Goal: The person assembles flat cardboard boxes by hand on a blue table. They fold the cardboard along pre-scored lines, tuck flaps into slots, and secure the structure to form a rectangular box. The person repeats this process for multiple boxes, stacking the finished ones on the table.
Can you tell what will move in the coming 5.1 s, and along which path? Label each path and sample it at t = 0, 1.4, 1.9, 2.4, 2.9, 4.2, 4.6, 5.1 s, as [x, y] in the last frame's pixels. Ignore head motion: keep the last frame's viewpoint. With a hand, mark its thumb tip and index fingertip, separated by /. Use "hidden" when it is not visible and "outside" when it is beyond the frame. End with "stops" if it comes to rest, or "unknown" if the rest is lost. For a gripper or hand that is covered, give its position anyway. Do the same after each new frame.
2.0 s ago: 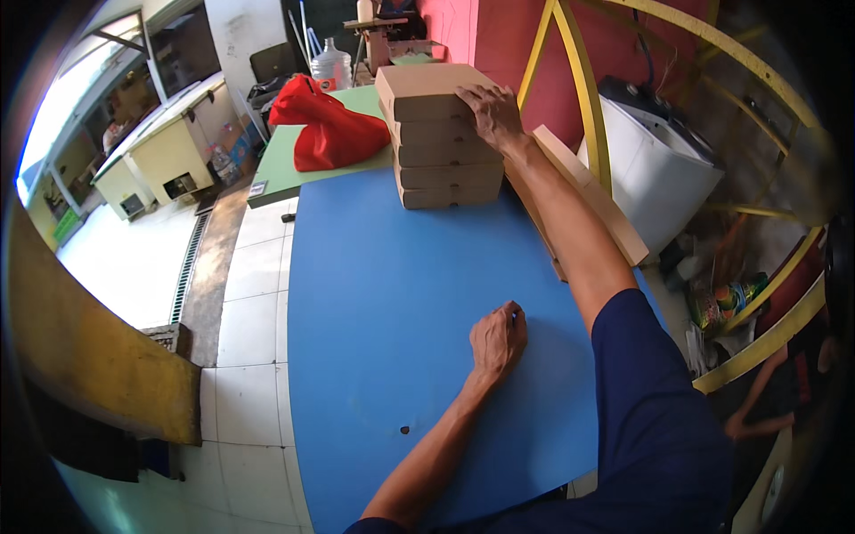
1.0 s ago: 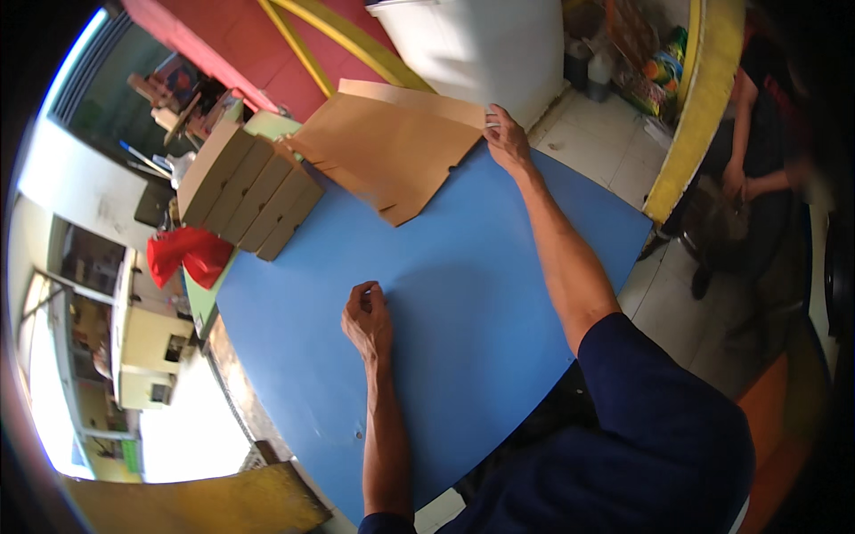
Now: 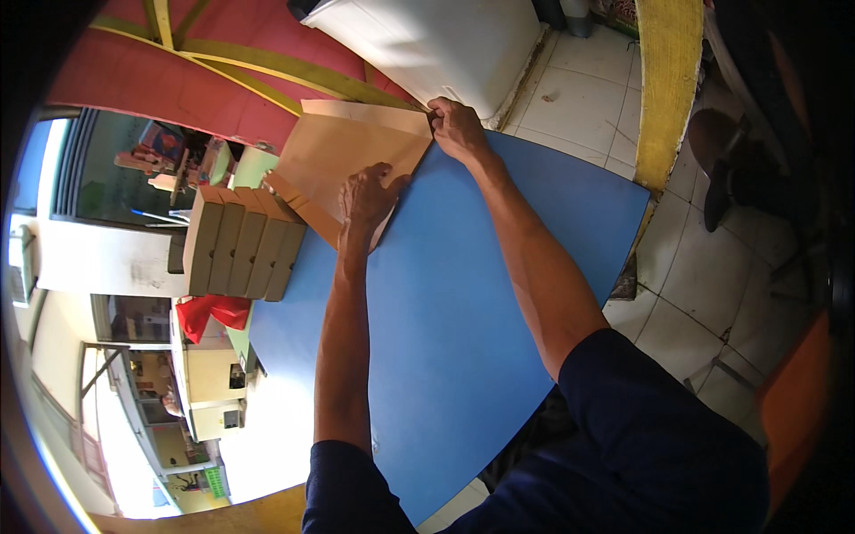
brown cardboard box blank: [347, 160] [345, 158] [343, 163] [332, 167] [293, 160] [102, 321] [183, 367] [310, 416]
left hand: [407, 178]/[387, 169] [410, 179]/[395, 170] [413, 182]/[396, 174] [417, 180]/[395, 169] [270, 160]/[267, 161] unknown
right hand: [433, 118]/[430, 107] [435, 119]/[421, 106] [422, 132]/[419, 120] [406, 128]/[407, 131] [384, 152]/[390, 153] unknown

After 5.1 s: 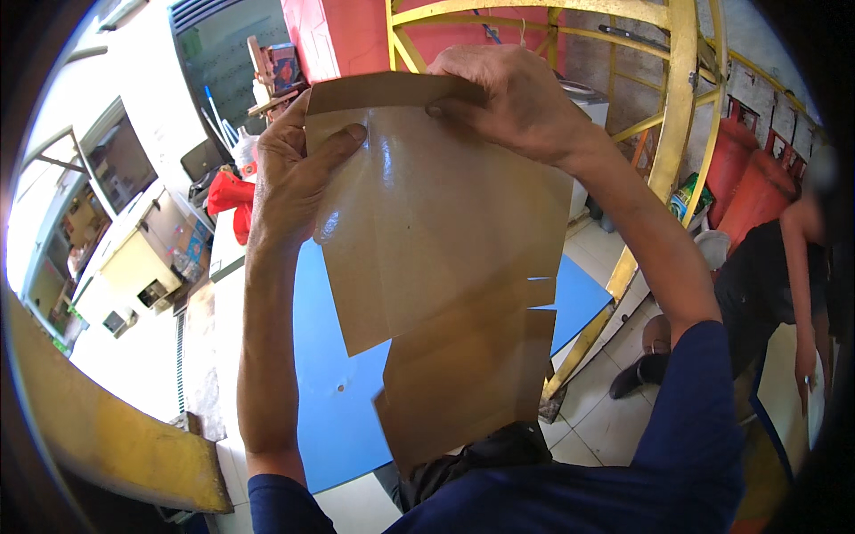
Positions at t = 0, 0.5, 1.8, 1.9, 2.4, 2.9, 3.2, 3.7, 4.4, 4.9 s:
brown cardboard box blank: [441, 260] [443, 328] [407, 326] [405, 324] [398, 323] [427, 310] [421, 313] [425, 330] [419, 339] [412, 341]
left hand: [358, 126]/[354, 98] [349, 171]/[370, 162] [271, 246]/[286, 226] [281, 257]/[288, 225] [284, 252]/[292, 240] [303, 235]/[314, 226] [301, 220]/[318, 221] [297, 269]/[335, 245] [326, 288]/[344, 285] [310, 291]/[329, 281]
right hand: [448, 114]/[434, 79] [387, 212]/[399, 199] [482, 172]/[474, 151] [478, 166]/[473, 146] [483, 172]/[467, 138] [502, 181]/[475, 166] [460, 181]/[448, 154] [457, 168]/[456, 160] [480, 213]/[463, 216] [452, 248]/[440, 254]

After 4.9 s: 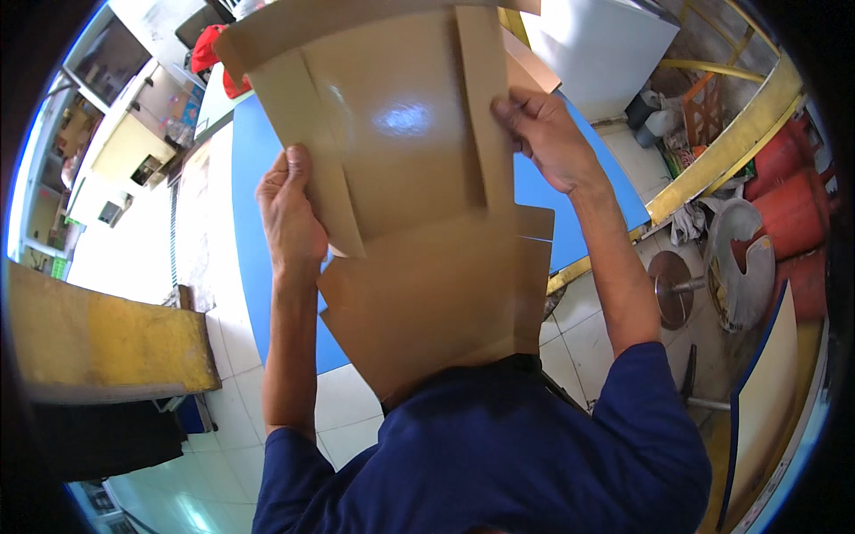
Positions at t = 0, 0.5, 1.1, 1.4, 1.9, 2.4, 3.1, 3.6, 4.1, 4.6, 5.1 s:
brown cardboard box blank: [421, 214] [410, 181] [424, 176] [421, 200] [436, 228] [417, 238] [412, 239] [416, 235] [424, 230] [419, 222] [535, 160]
left hand: [291, 141]/[319, 128] [308, 139]/[324, 134] [332, 173]/[351, 185] [338, 182]/[354, 193] [361, 225]/[382, 228] [354, 263]/[372, 259] [372, 313]/[380, 310] [357, 331]/[388, 327] [381, 337]/[401, 347] [414, 350]/[422, 374] [496, 333]/[484, 320]
right hand: [493, 103]/[474, 107] [476, 123]/[463, 108] [492, 112]/[492, 103] [522, 138]/[490, 151] [486, 167]/[474, 173] [485, 206]/[473, 212] [499, 300]/[491, 294] [509, 291]/[499, 274] [532, 288]/[516, 306] [534, 290]/[527, 288] [643, 223]/[650, 195]

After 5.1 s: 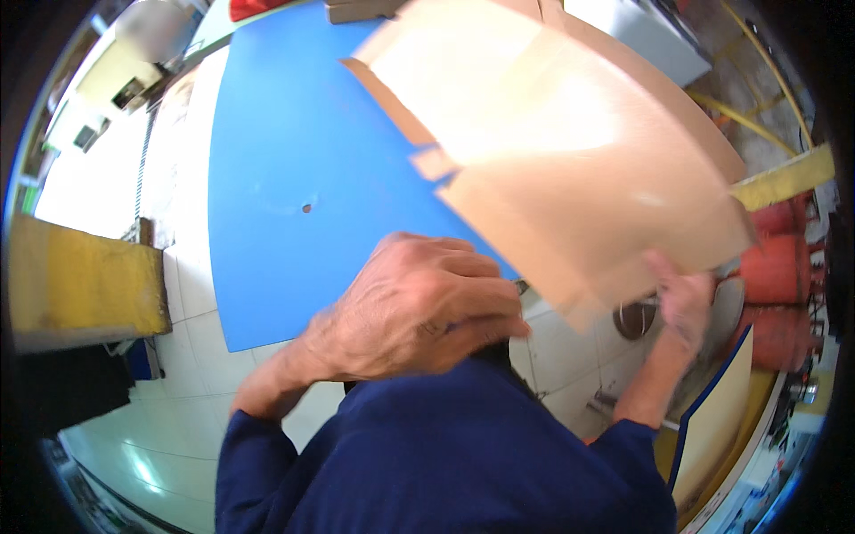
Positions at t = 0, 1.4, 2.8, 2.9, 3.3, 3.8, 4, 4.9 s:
brown cardboard box blank: [561, 154] [528, 176] [504, 222] [504, 223] [409, 180] [336, 218] [367, 183] [408, 159]
left hand: [516, 335]/[504, 318] outside [408, 70]/[400, 75] [392, 77]/[385, 82] [217, 33]/[223, 38] [171, 230]/[165, 227] [191, 221]/[173, 199] [496, 224]/[503, 209]
right hand: [655, 246]/[664, 220] [692, 52]/[682, 24] [433, 66]/[446, 60] [476, 85]/[488, 83] [681, 69]/[676, 42] [564, 256]/[568, 215] [515, 314]/[520, 265] [531, 237]/[548, 203]

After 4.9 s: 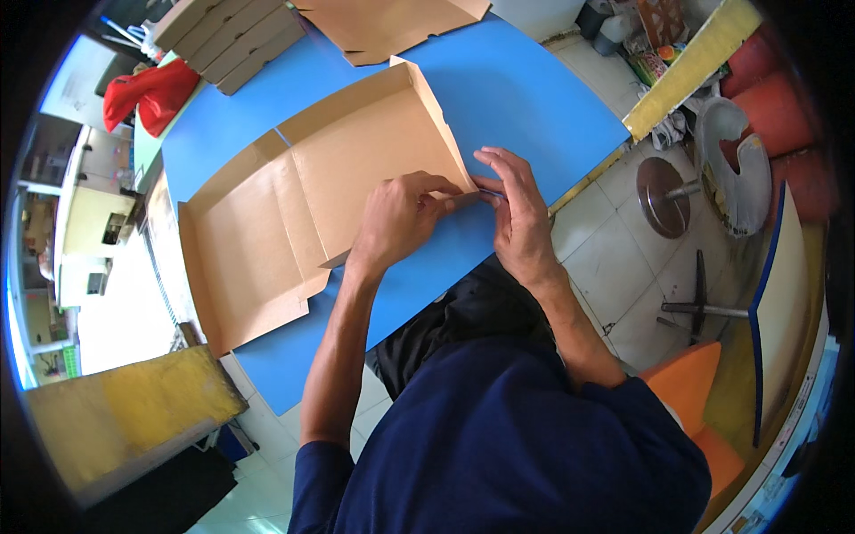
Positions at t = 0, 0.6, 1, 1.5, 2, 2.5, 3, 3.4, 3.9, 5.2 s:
brown cardboard box blank: [327, 194] [346, 188] [345, 183] [337, 181] [329, 190] [367, 215] [305, 222] [301, 232] stops
left hand: [448, 204]/[449, 185] [503, 174]/[489, 180] [489, 162]/[466, 175] [497, 174]/[491, 177] [480, 167]/[474, 170] [447, 335]/[466, 329] [447, 325]/[432, 312] [401, 305]/[395, 325] [388, 299]/[381, 315] [383, 301]/[384, 297]
right hand: [489, 200]/[483, 159] [491, 196]/[502, 171] [494, 198]/[509, 177] [490, 189]/[508, 166] [519, 170]/[523, 161] [525, 151]/[539, 126] [419, 267]/[425, 246] [419, 273]/[419, 252] [411, 298]/[405, 260] [393, 294]/[392, 261]

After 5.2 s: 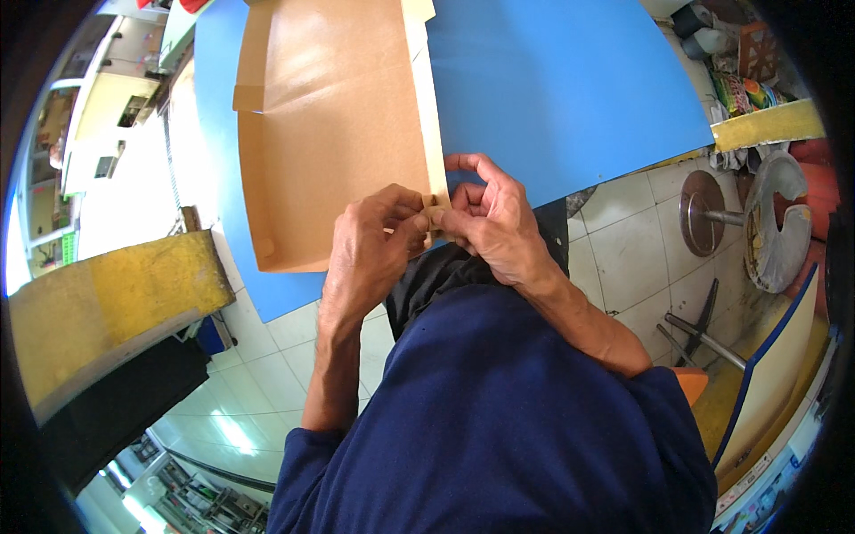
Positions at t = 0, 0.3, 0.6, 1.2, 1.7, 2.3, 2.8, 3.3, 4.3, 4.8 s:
brown cardboard box blank: [341, 113] [338, 118] [339, 115] [291, 122] [333, 99] [386, 108] [393, 103] [395, 105] [423, 109] [420, 104]
left hand: [419, 217]/[420, 213] [429, 216]/[425, 209] [433, 221]/[426, 211] [309, 310]/[307, 298] [201, 269]/[201, 255] [475, 184]/[478, 178] [473, 196]/[478, 181] [539, 168]/[537, 154] [588, 140]/[562, 137] [595, 155]/[583, 156]
right hand: [434, 211]/[441, 174] [442, 206]/[449, 158] [430, 211]/[438, 153] [541, 94]/[543, 37] [510, 99]/[500, 97] [565, 207]/[567, 171] [580, 183]/[571, 166] [581, 184]/[606, 143] [578, 178]/[599, 165] [579, 174]/[600, 158]

